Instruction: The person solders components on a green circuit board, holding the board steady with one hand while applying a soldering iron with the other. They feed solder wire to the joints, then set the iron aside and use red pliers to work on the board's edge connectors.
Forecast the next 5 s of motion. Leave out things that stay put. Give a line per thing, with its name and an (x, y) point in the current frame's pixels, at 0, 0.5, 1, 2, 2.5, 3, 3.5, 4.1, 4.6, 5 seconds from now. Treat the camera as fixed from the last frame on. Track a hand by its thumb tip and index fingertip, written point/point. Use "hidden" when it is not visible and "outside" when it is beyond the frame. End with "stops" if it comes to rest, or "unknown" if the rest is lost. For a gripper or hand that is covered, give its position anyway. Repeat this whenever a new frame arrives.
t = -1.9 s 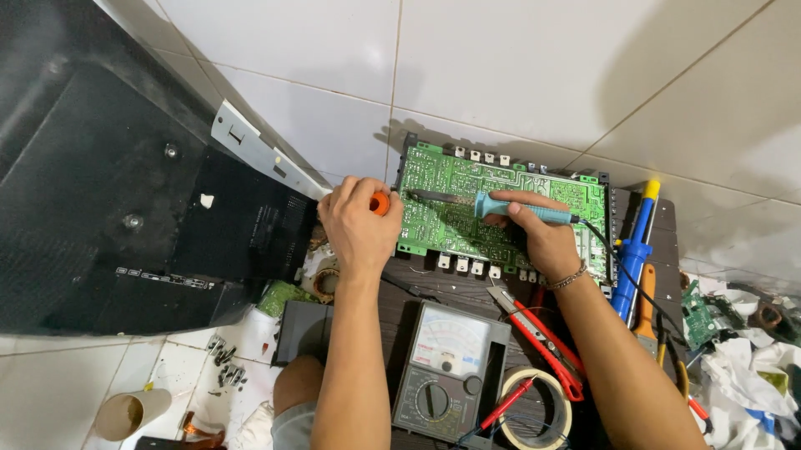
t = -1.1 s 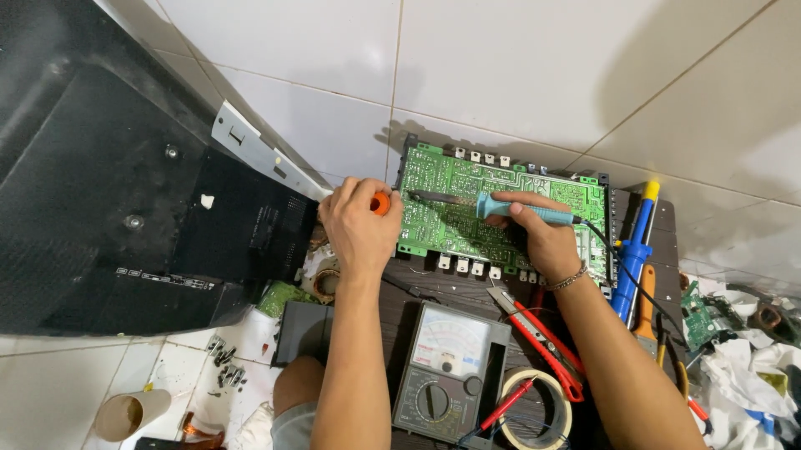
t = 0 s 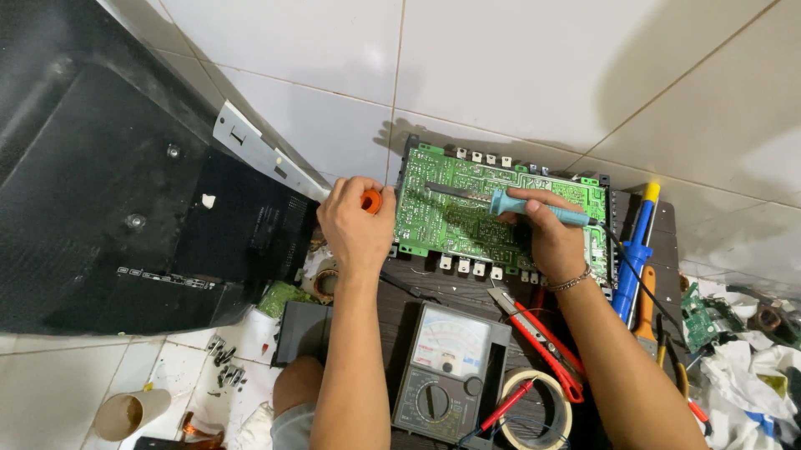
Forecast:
light blue soldering iron: (508, 202) (492, 212) (482, 217) (505, 203) (502, 206) (498, 207) stops
orange solder wire spool: (370, 201) (421, 236) (430, 240) (370, 207) (382, 216) stops
left hand: (387, 190)/(380, 194) (443, 228)/(440, 227) (456, 237)/(449, 233) (386, 188)/(376, 196) (393, 207)/(386, 215) stops
right hand: (528, 202)/(510, 190) (488, 237)/(485, 216) (477, 232)/(475, 224) (534, 197)/(510, 195) (529, 198)/(506, 196) (523, 200)/(501, 198) stops

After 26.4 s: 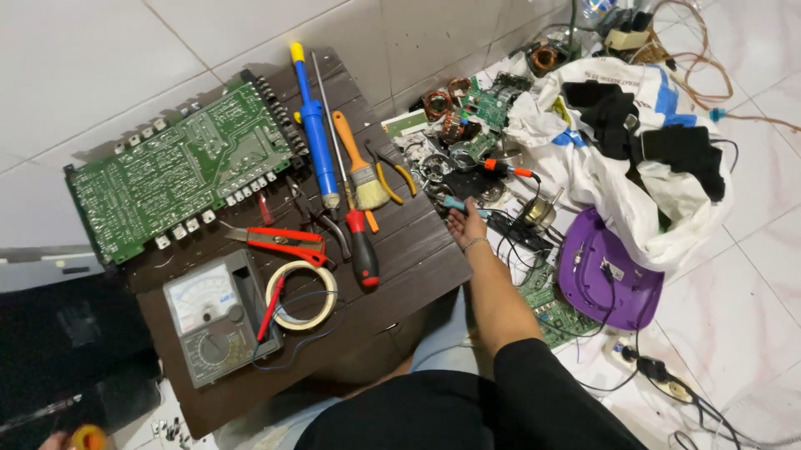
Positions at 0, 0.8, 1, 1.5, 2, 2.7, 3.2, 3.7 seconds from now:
orange solder wire spool: hidden (115, 384) (133, 369) (157, 341) (139, 345) (161, 335) (169, 333) (169, 333)
red utility knife: (278, 241) (278, 241) (278, 241) (292, 231) (322, 211) (300, 182) (310, 172) (303, 187)
right hand: (470, 197)/(460, 207) (342, 206)/(336, 197) (303, 226)/(295, 216) (290, 259)/(298, 237) (316, 237)/(305, 219) (254, 204)/(265, 186) (258, 210)/(273, 200) (227, 220)/(240, 215)

